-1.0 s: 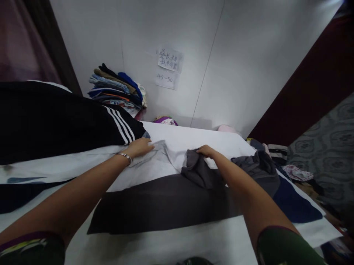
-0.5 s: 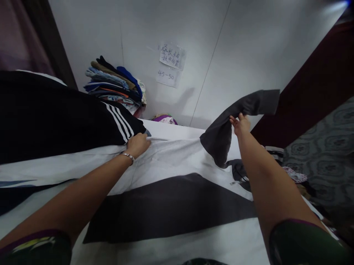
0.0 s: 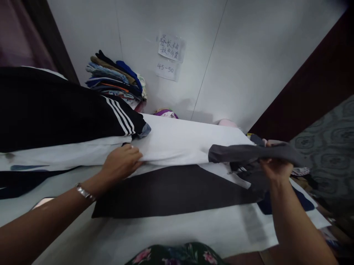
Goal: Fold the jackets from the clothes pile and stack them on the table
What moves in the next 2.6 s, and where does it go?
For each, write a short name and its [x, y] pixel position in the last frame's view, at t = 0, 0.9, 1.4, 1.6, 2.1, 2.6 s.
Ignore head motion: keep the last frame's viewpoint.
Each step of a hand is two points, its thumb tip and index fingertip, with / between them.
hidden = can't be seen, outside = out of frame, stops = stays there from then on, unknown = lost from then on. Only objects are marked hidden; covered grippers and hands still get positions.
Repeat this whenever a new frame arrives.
white and dark gray hooded jacket: [185, 168] [190, 184] [187, 182] [186, 183] [186, 188] [188, 181]
left hand: [143, 160]/[138, 161] [144, 174]/[145, 167] [144, 181]/[147, 172] [144, 181]/[147, 171] [140, 158]/[152, 159] [150, 176]/[151, 171]
right hand: [279, 150]/[275, 145] [312, 205]/[305, 196] [306, 211]/[298, 202] [316, 192]/[304, 182] [181, 161]/[175, 156] [221, 166]/[219, 160]

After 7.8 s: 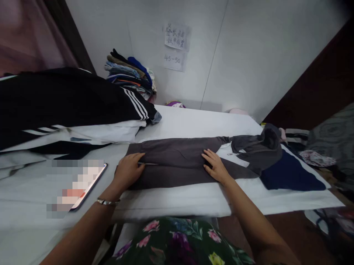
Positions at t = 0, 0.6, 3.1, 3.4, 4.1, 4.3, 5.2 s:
white and dark gray hooded jacket: [194, 160] [194, 161] [192, 158] [183, 160] [182, 161] stops
left hand: [142, 163]/[144, 155] [137, 148]/[142, 147] unknown
right hand: [206, 164]/[202, 154] [205, 166]/[198, 160] [270, 134]/[267, 133] [215, 167]/[209, 158] [209, 168]/[206, 157] [209, 169]/[207, 158] [220, 163]/[217, 156]

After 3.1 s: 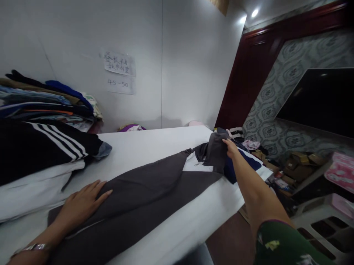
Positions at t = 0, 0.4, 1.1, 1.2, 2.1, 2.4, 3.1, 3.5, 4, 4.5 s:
white and dark gray hooded jacket: [163, 185] [151, 195] [150, 197] [152, 197] [151, 200] [152, 201] [150, 199] stops
right hand: [221, 138]/[219, 138] [188, 186]/[180, 179] [183, 190]/[177, 179] [183, 192]/[178, 180] [191, 179]/[187, 174] [190, 183]/[187, 177] [180, 186]/[170, 178] [177, 197]/[169, 190] [196, 171]/[198, 163] [181, 158]/[183, 148]

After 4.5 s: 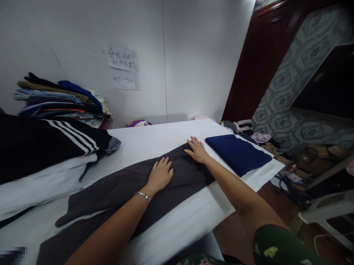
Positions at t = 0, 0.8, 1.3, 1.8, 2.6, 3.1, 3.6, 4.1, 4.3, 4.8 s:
white and dark gray hooded jacket: [158, 188] [170, 183] [179, 176] [180, 175] [165, 182] [163, 182] stops
left hand: [172, 169]/[172, 162] [175, 170]/[175, 165] [131, 182]/[125, 174] [126, 179]/[125, 182] [123, 172]/[119, 166] [173, 163]/[172, 164] [184, 159]/[181, 161] unknown

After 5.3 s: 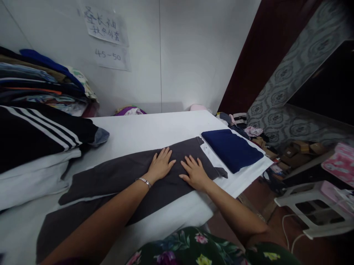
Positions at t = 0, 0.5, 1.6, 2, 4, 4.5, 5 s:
white and dark gray hooded jacket: [155, 177] [155, 178] [164, 178] [156, 183] [197, 167] [191, 165] [191, 167]
left hand: [174, 162]/[172, 152] [178, 162]/[171, 150] [157, 177]/[154, 165] [73, 198]/[61, 201] [202, 129]/[200, 134] [204, 167]/[199, 155] [183, 154]/[182, 150]
right hand: [180, 176]/[179, 162] [194, 159]/[196, 150] [208, 157]/[207, 157] [187, 161]/[184, 152] unknown

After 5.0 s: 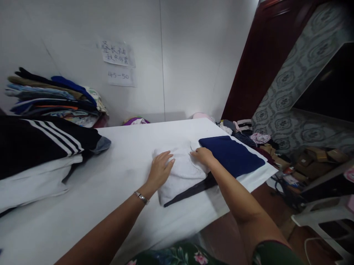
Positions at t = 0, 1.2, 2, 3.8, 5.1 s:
white and dark gray hooded jacket: [184, 173] [188, 170] [187, 171] [186, 169] [167, 185]
left hand: [174, 160]/[175, 156] [173, 146]/[170, 147] [186, 156]/[183, 150] unknown
right hand: [191, 153]/[195, 155] [201, 152]/[202, 152] [201, 152]/[202, 153] [200, 163]/[201, 155] [169, 161]/[174, 155]

